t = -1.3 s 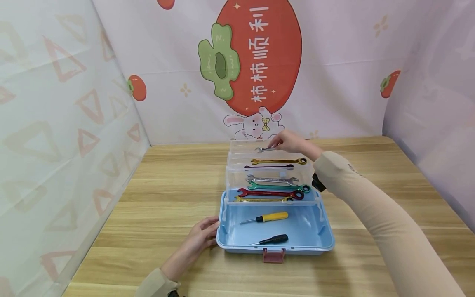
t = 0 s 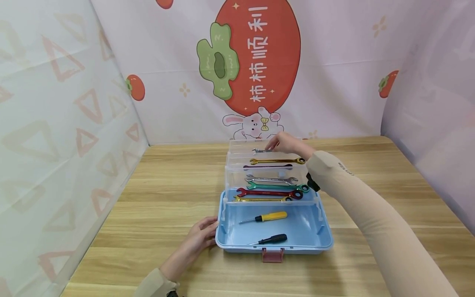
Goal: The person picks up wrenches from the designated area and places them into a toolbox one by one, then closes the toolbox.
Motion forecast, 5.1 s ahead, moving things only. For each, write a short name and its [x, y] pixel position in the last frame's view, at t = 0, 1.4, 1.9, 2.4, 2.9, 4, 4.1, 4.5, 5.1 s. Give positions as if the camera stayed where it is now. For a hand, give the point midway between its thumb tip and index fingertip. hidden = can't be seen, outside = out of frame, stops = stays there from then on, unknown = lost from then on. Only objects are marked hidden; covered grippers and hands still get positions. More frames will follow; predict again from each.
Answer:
left hand: [219, 221] [214, 212] [212, 194] [215, 178] [219, 173] [225, 177] [225, 177] [225, 175] [223, 172]
right hand: [270, 150] [282, 149] [303, 153] [318, 156] [317, 166] [311, 171] [310, 171] [310, 171] [313, 168]

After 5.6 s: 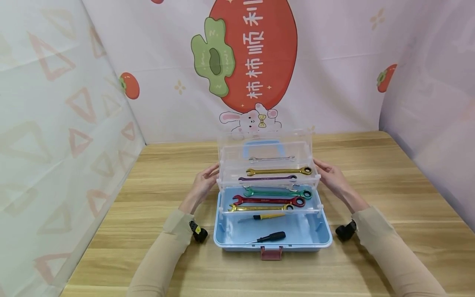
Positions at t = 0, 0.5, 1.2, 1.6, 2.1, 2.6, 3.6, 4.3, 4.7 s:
blue toolbox with clear lid: [270, 196] [270, 195] [270, 195] [271, 197] [271, 200] [271, 207] [271, 211] stops
left hand: [220, 170] [218, 170] [215, 173] [209, 170] [212, 171] [212, 185] [215, 210] [217, 221] [216, 219]
right hand: [314, 162] [314, 163] [320, 167] [327, 166] [328, 167] [330, 181] [332, 207] [331, 219] [331, 217]

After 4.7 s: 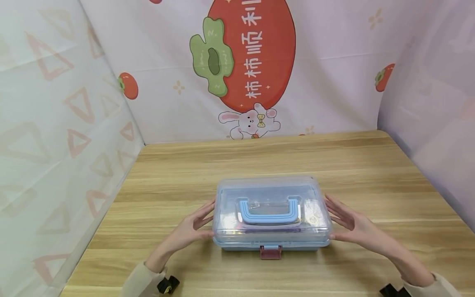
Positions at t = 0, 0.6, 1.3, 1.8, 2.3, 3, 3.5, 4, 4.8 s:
right hand: [330, 217] [313, 222] [282, 243] [275, 249] [271, 251] [268, 252] [274, 255] [281, 255] [275, 249]

